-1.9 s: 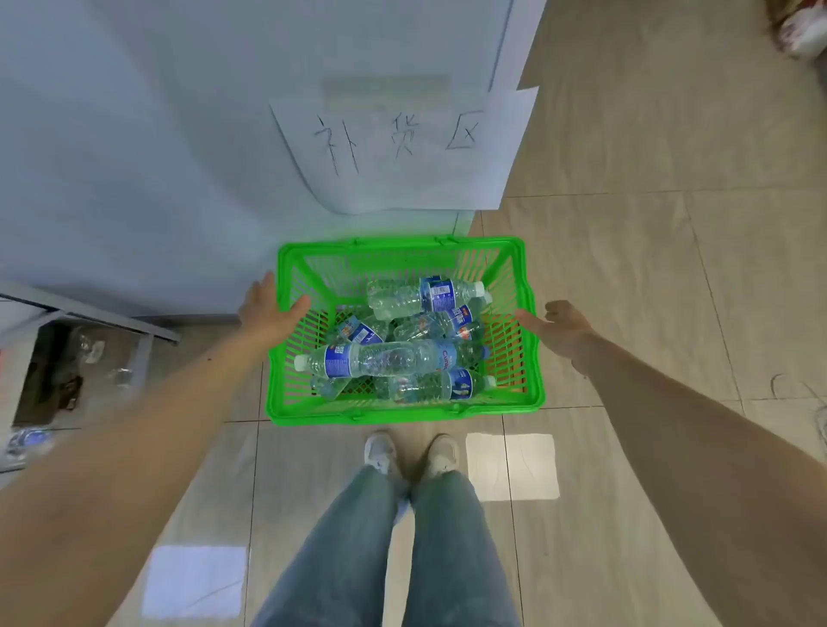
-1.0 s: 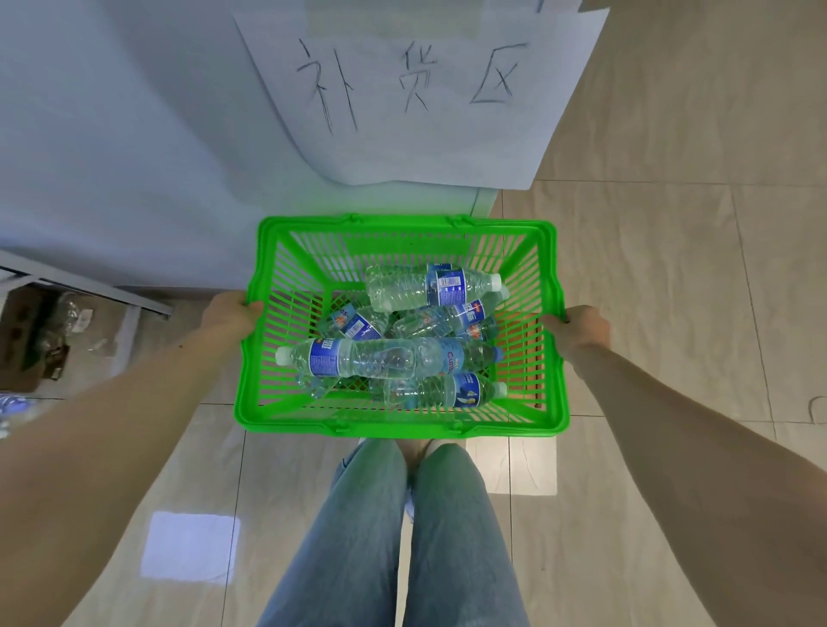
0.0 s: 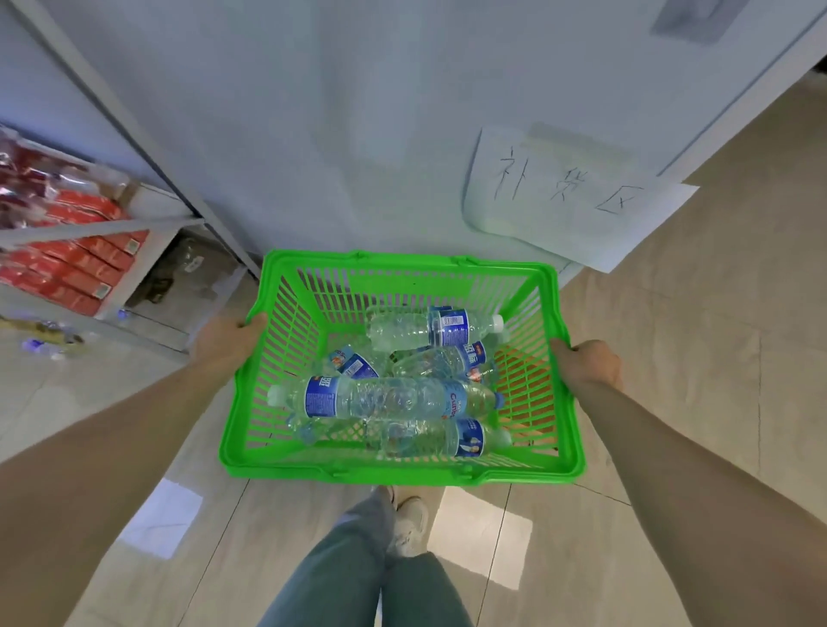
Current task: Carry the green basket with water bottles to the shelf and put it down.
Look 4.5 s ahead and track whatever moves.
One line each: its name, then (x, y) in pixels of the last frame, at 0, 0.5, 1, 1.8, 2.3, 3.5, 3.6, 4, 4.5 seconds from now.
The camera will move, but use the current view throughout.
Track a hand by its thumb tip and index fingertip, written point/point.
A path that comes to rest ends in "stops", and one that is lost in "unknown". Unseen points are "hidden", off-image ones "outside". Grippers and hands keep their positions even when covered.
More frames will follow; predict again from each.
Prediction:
green plastic basket: (404, 370) (226, 455) outside outside outside outside outside outside outside
left hand: (265, 313)/(250, 349) (69, 418)/(40, 466) outside outside outside outside outside outside (19, 340)/(21, 336)
right hand: (555, 339)/(560, 370) (402, 365)/(437, 376) (210, 373)/(258, 388) outside/(52, 434) outside (95, 401)/(82, 428) (108, 399)/(94, 426) (126, 393)/(114, 418) (102, 373)/(121, 382)

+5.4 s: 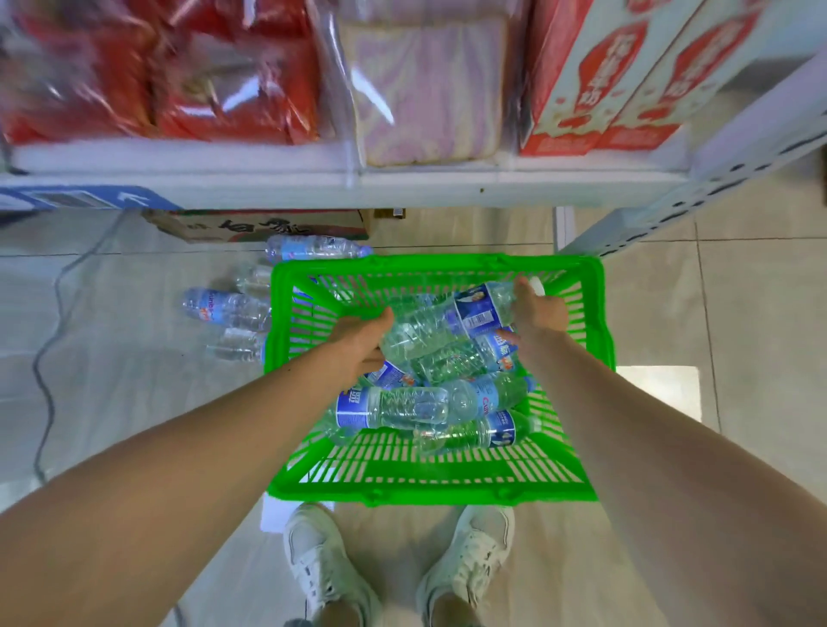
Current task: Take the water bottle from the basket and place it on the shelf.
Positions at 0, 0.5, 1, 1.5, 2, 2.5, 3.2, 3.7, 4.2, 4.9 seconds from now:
left hand: (395, 310)/(381, 331) (292, 383)/(295, 269) unknown

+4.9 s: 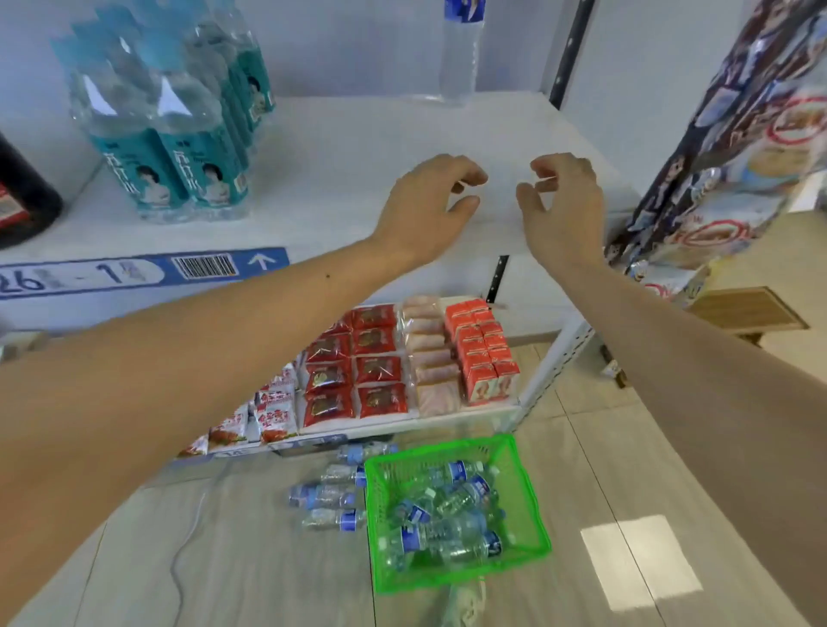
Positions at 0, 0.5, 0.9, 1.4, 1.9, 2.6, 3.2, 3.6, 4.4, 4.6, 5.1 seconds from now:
blue-label water bottle: (428, 534) (428, 534) (428, 534) (425, 537) (426, 523) (462, 444) (516, 320) (507, 54) (535, 20) (532, 24) (519, 19)
left hand: (472, 195)/(480, 177) (465, 408)/(472, 401) (447, 473)/(447, 469) (406, 523)/(399, 540) (405, 512)/(392, 527) (457, 408)/(428, 410) (531, 230)/(534, 207) outside outside/(477, 12) (480, 57)/(457, 69) (480, 115)/(457, 98)
right hand: (525, 186)/(535, 164) (519, 390)/(521, 378) (482, 476)/(489, 469) (430, 548)/(435, 519) (434, 540)/(436, 509) (462, 489)/(475, 432) (486, 386)/(485, 340) (448, 179)/(487, 147) (498, 115)/(520, 86) (502, 106)/(528, 78) (492, 90)/(518, 66)

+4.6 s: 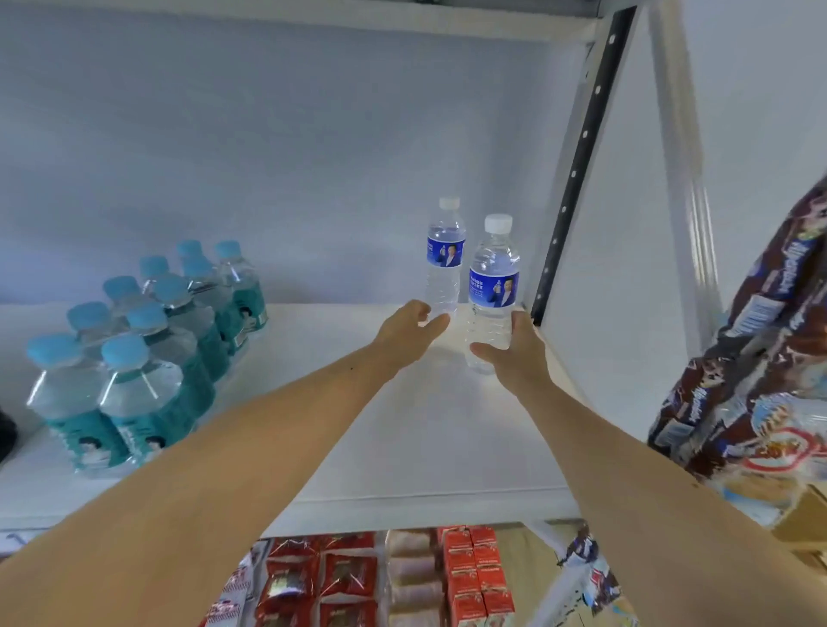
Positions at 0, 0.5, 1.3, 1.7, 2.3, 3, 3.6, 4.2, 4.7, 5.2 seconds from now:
blue-label water bottle: (492, 293) (489, 272) (489, 257) (493, 251) stops
left hand: (448, 310)/(431, 308) (456, 339)/(437, 316) (457, 358)/(429, 320) (452, 354)/(425, 328) (445, 459)/(432, 422) outside outside outside outside outside
right hand: (472, 345)/(499, 318) (469, 315)/(494, 295) (467, 297)/(493, 278) (477, 314)/(511, 289) (485, 426)/(500, 401) outside outside outside outside outside

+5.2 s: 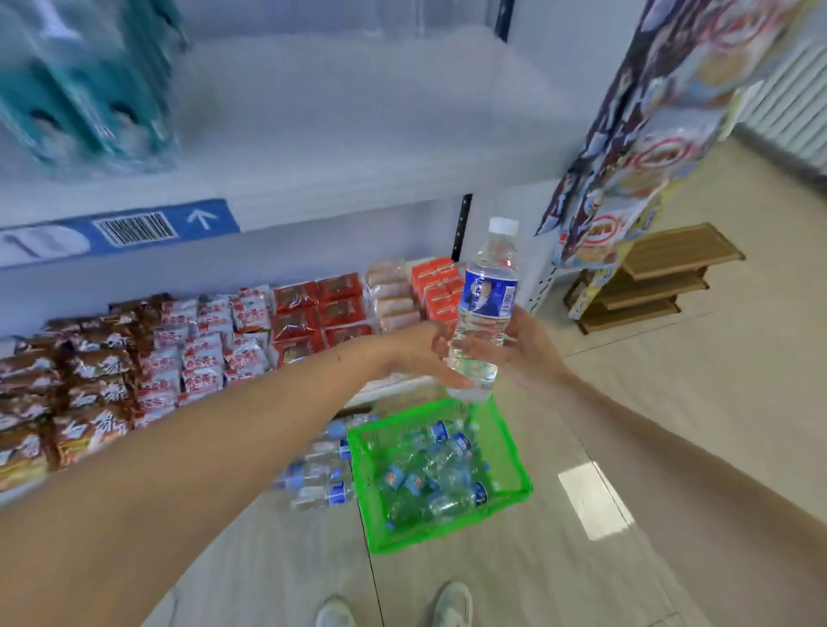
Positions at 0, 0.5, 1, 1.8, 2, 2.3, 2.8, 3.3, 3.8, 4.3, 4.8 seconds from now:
blue-label water bottle: (483, 310) outside outside outside outside outside stops
left hand: (469, 385)/(465, 348) (468, 162)/(455, 114) (440, 56)/(418, 17) (436, 79)/(416, 33) (424, 77)/(400, 49) (420, 81)/(392, 69) (423, 76)/(391, 70) (420, 85)/(399, 71) (453, 170)/(454, 153) (464, 362)/(464, 353) (443, 445)/(438, 439)
right hand: (461, 349)/(472, 318) (447, 112)/(464, 59) (419, 18)/outside (423, 46)/(445, 9) (421, 41)/(443, 7) (410, 31)/(428, 1) (405, 32)/outside (443, 54)/(455, 39) (517, 128)/(525, 113) (511, 338)/(516, 326) (471, 426)/(486, 427)

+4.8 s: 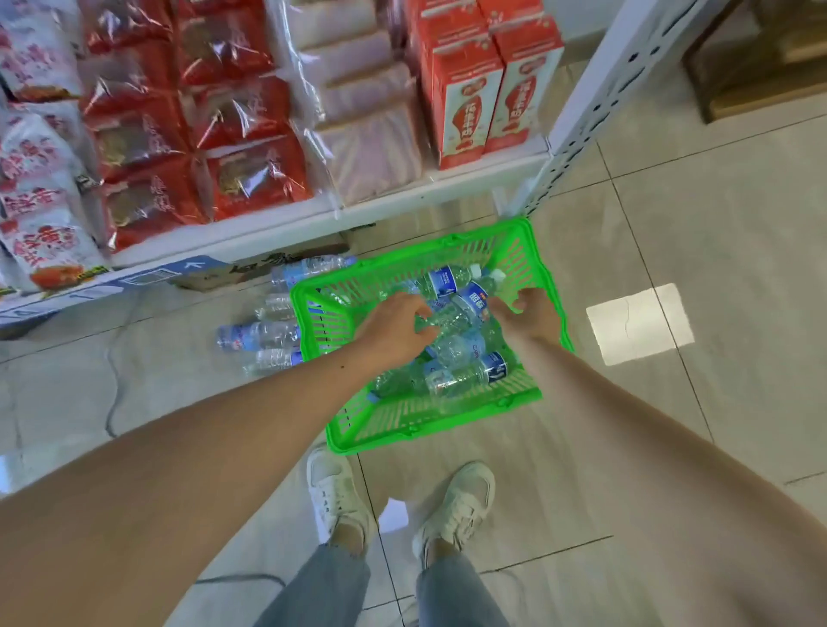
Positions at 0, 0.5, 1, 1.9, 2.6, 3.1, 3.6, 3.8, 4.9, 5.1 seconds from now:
blue-label water bottle: (461, 308) (458, 311) (458, 309) (528, 192) hidden hidden hidden hidden hidden hidden
left hand: (434, 330)/(427, 317) (417, 335)/(412, 329) (426, 320)/(420, 312) (532, 322)/(465, 236) unknown
right hand: (489, 295)/(517, 294) (456, 297)/(473, 313) (454, 295)/(468, 308) (483, 196)/(511, 199) unknown

